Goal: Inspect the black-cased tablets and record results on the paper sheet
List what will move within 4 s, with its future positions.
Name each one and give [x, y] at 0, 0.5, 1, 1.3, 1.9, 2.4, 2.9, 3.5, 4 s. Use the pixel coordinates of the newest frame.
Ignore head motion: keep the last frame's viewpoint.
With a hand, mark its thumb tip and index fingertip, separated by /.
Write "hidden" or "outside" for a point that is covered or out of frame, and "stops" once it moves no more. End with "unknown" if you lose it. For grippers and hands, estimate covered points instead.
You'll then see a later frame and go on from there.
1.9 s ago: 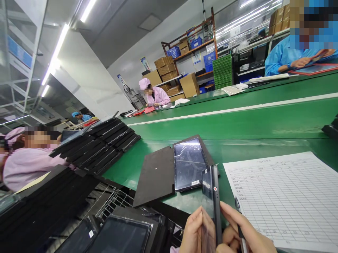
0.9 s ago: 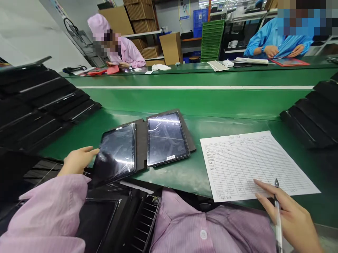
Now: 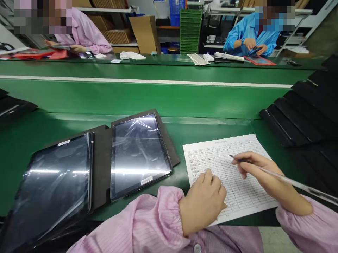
clear ballpoint pen: [285, 180] [252, 156] [256, 155] [246, 157] [241, 157] [253, 160] [254, 157] [252, 159] [251, 159]
left hand: [226, 206]/[218, 188] [225, 202]/[217, 185] [235, 211]/[221, 195] [230, 212]/[213, 187] [227, 210]/[211, 186] [224, 199]/[212, 184] [222, 195]/[212, 183] [219, 189]/[212, 182] [218, 191]/[212, 182]
right hand: [239, 161]/[237, 164] [218, 150]/[223, 155] [219, 153]/[226, 159] [217, 153]/[227, 163] [216, 153]/[224, 161] [218, 155]/[226, 165] [221, 153]/[229, 162] [218, 154]/[225, 164] [219, 154]/[228, 163]

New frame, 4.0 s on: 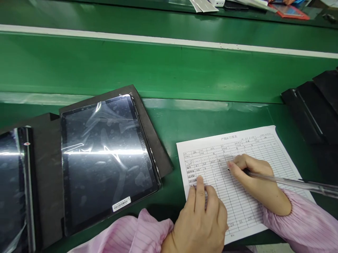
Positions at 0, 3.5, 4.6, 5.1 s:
clear ballpoint pen: [288, 182] hidden [139, 184] hidden

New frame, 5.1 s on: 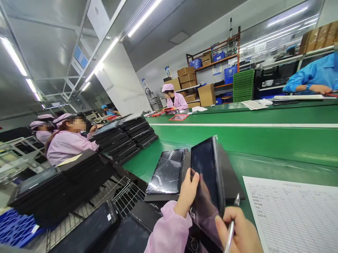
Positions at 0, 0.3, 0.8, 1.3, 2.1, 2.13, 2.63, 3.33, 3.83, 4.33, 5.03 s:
clear ballpoint pen: [232, 225] [254, 224] [293, 223] [279, 214] [300, 204] [298, 211] [275, 205] [316, 219] [337, 230] [320, 212] outside
black tablet in clear film: [207, 186] [206, 206] [226, 195] [226, 192] [221, 167] [220, 166] [241, 193] [291, 191] [309, 198] [243, 172] [213, 170]
left hand: [199, 172]/[195, 171] [194, 179]/[196, 186] [198, 181]/[199, 178] [227, 201]/[211, 167] [202, 171]/[201, 163] [203, 173]/[201, 165] [210, 190]/[208, 185] [236, 206]/[242, 190] [253, 207]/[262, 194] [224, 165]/[222, 162] [202, 160]/[200, 156]

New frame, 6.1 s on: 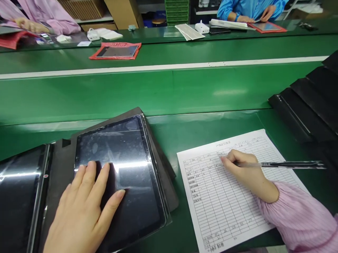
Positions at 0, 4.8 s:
clear ballpoint pen: [275, 165] outside
right hand: [223, 158]/[234, 171] outside

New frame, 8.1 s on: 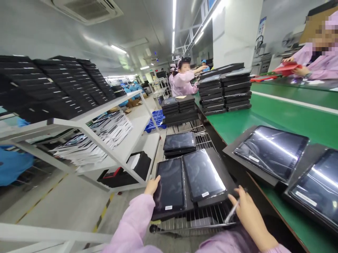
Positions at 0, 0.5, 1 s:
clear ballpoint pen: [235, 206] [221, 201] outside
black tablet in clear film: [170, 186] [162, 184] [195, 142]
black tablet in clear film: [203, 174] [195, 175] [260, 153]
black foam tray: [187, 186] [177, 183] [218, 156]
right hand: [231, 197]/[234, 195] [219, 191]/[225, 192] [326, 209]/outside

